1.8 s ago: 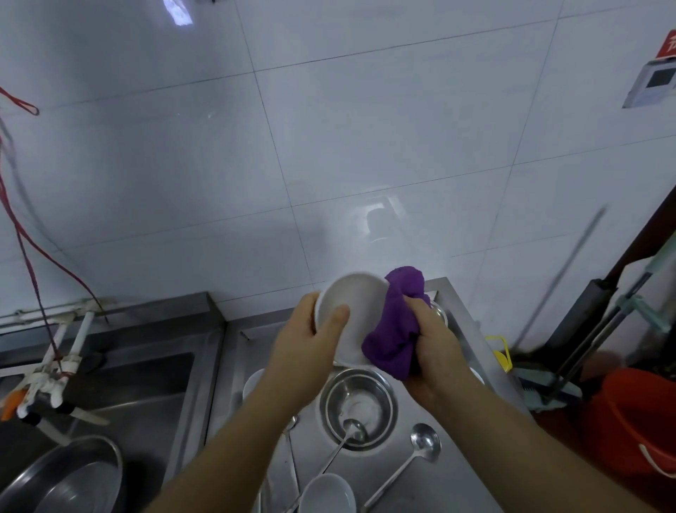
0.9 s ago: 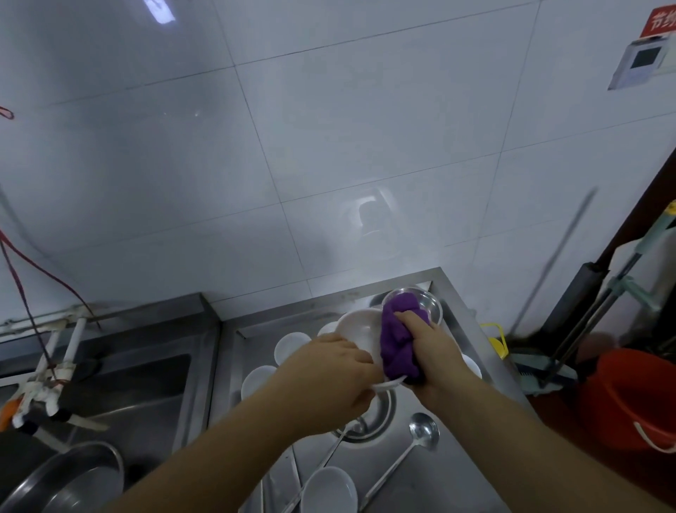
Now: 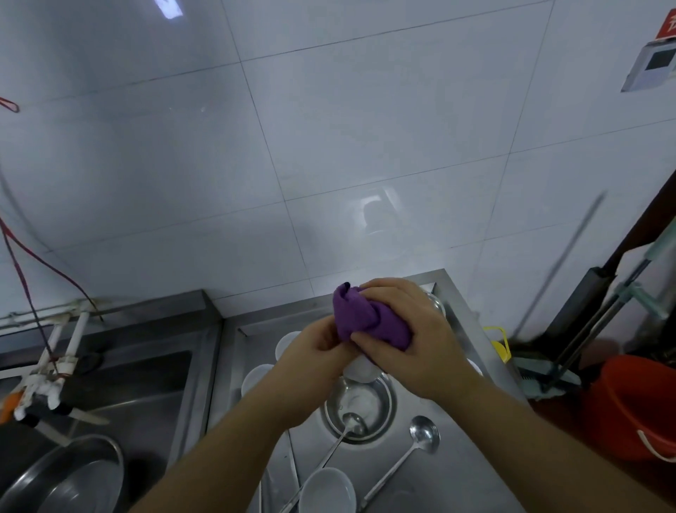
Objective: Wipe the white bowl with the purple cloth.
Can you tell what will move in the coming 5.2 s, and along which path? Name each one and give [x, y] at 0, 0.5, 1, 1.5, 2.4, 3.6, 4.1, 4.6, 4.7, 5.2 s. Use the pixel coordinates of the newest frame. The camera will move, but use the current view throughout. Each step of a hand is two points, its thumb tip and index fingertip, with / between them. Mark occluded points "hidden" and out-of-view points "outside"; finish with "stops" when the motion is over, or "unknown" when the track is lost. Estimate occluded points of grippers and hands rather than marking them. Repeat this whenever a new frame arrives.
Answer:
purple cloth: [368, 316] [405, 324] [410, 297] [375, 305] [367, 345] [453, 397] [509, 387] [497, 372] [494, 369] [503, 367]
white bowl: [361, 366] [376, 306] [372, 312] [346, 280] [329, 315] [405, 371] [462, 381] [460, 374] stops
left hand: [366, 337]/[375, 323] [369, 320]/[374, 317] [349, 293]/[368, 286] [352, 294]/[364, 284] [339, 350]/[329, 363] [370, 359]/[377, 360] [436, 373]/[438, 371] [436, 366]/[441, 362] [436, 364]/[444, 357] [423, 364]/[420, 362]
right hand: [353, 335]/[355, 298] [391, 280]/[367, 293] [403, 261]/[381, 269] [375, 283]/[364, 283] [358, 308]/[349, 309] [429, 375]/[433, 371] [493, 382]/[502, 375] [487, 376]/[494, 363] [486, 375]/[494, 364] [487, 368]/[502, 356]

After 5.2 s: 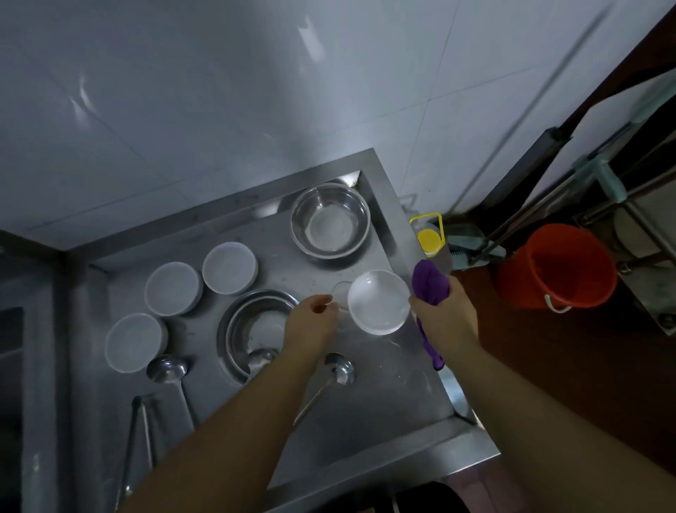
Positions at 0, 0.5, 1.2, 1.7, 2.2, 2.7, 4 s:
purple cloth: [430, 296] [329, 371] [271, 465] [264, 467] [99, 501] outside outside
white bowl: [210, 487] [210, 487] [221, 468] [193, 488] outside hidden hidden
left hand: [331, 301]/[329, 294] [236, 401]/[241, 392] [203, 474]/[207, 462] [187, 480]/[192, 481] [78, 502]/[93, 472] outside unknown
right hand: [411, 298]/[431, 281] [317, 381]/[325, 367] [257, 471]/[267, 452] [244, 472]/[259, 444] [91, 474]/[71, 460] outside outside

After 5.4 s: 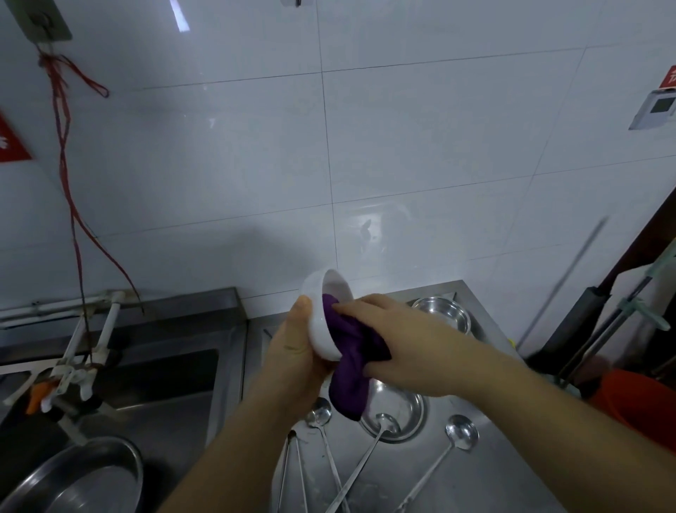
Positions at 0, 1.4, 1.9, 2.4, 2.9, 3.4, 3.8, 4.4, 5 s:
purple cloth: [353, 354] [400, 351] [409, 366] [411, 316] [357, 336] [407, 303] [383, 312] [408, 342] [413, 341]
white bowl: [325, 313] [369, 329] [376, 333] [374, 347] [382, 338] [391, 328] [375, 359] [386, 337] [386, 316]
left hand: [316, 299]/[339, 300] [389, 367]/[360, 286] [338, 331]/[354, 331] [365, 346]/[367, 326] [378, 363]/[383, 340] [389, 367]/[390, 347] [377, 319]/[383, 314] [395, 366]/[404, 335] [391, 357]/[402, 349]
right hand: [359, 366]/[329, 308] [392, 291]/[357, 304] [405, 320]/[384, 321] [422, 293]/[407, 284] [356, 354]/[344, 315] [397, 281]/[373, 303] [379, 305]/[367, 306] [391, 304]/[369, 334] [406, 298]/[381, 326]

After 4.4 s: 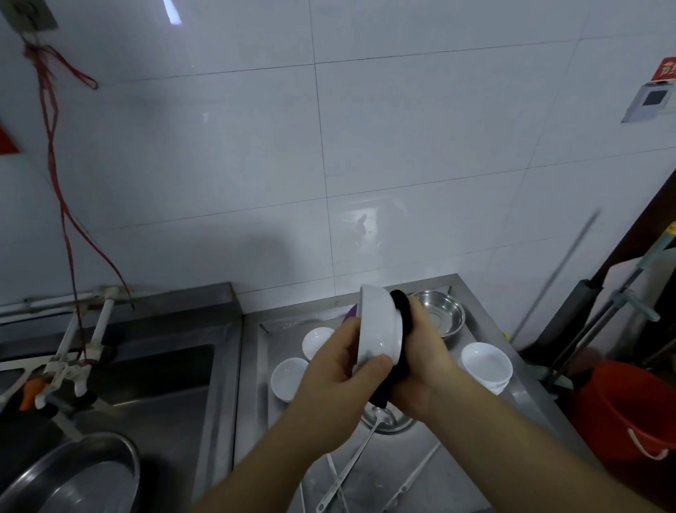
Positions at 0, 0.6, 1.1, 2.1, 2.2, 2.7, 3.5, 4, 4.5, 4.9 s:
purple cloth: [401, 333] [407, 332] [410, 327] [410, 340] [417, 347] [436, 368] [540, 357] [542, 344] [523, 348] [534, 345]
white bowl: [379, 328] [379, 307] [383, 321] [370, 320] [373, 328] [398, 345] [487, 375] [501, 356] [488, 360] [493, 357]
left hand: [388, 356]/[397, 326] [385, 348]/[395, 340] [383, 322]/[394, 314] [370, 358]/[377, 344] [361, 375]/[381, 354] [358, 341]/[363, 338] [457, 362]/[466, 361] [474, 351]/[476, 344] [464, 351]/[473, 346] [462, 351]/[454, 345]
right hand: [385, 296]/[363, 325] [400, 290]/[375, 318] [409, 303]/[403, 290] [396, 284]/[384, 297] [391, 297]/[385, 308] [425, 321]/[411, 327] [523, 366]/[536, 343] [533, 349]/[539, 339] [516, 354]/[521, 348] [522, 346]/[530, 343]

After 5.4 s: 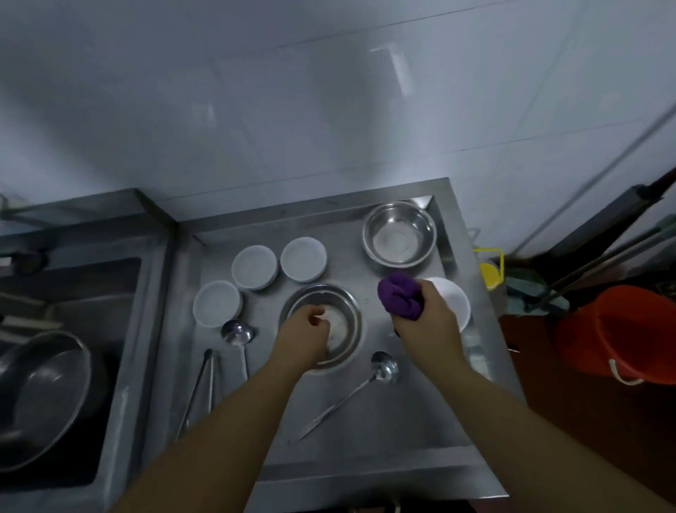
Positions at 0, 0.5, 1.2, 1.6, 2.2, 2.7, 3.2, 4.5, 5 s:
purple cloth: [400, 296] [314, 320] [292, 334] [279, 330] [215, 294] [266, 307] [239, 288] [167, 399] [209, 315]
white bowl: [218, 304] [218, 304] [216, 303] [196, 302] [226, 303] [248, 299] [210, 291] [169, 313] [176, 308]
left hand: [322, 320]/[324, 309] [228, 329]/[228, 325] [201, 316]/[203, 322] [183, 315]/[184, 316] [215, 324]/[226, 315] [210, 289]/[266, 295] [174, 318]/[213, 248] [100, 343]/[200, 264] [131, 349]/[168, 240]
right hand: [394, 312]/[398, 293] [310, 335]/[313, 321] [285, 345]/[288, 332] [266, 340]/[277, 324] [213, 308]/[208, 271] [261, 331]/[231, 286] [216, 294]/[209, 296] [134, 349]/[161, 365] [196, 309]/[152, 294]

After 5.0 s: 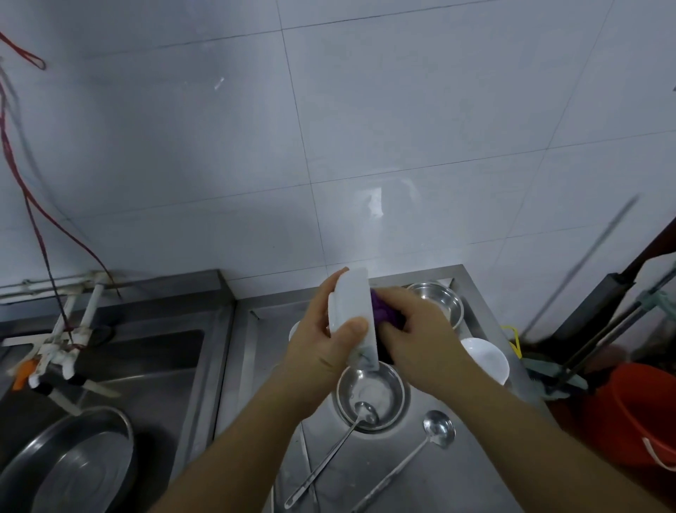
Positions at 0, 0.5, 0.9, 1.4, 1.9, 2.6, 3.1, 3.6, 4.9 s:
purple cloth: [384, 317] [406, 340] [418, 363] [418, 329] [376, 308] [355, 309] [401, 307] [390, 371] [384, 342]
white bowl: [354, 317] [366, 320] [388, 317] [365, 320] [376, 359] [390, 316] [379, 323] [389, 318] [348, 314]
left hand: [372, 320]/[354, 274] [390, 358]/[357, 286] [343, 327]/[374, 332] [350, 316]/[354, 308] [371, 328]/[378, 312] [392, 361]/[387, 344] [377, 318]/[390, 307] [390, 322]/[393, 299] [355, 347]/[360, 344]
right hand: [371, 316]/[352, 303] [400, 289]/[373, 298] [420, 290]/[393, 289] [436, 288]/[406, 297] [379, 313]/[363, 289] [401, 284]/[367, 303] [391, 276]/[365, 297] [395, 280]/[375, 303] [387, 280]/[373, 283]

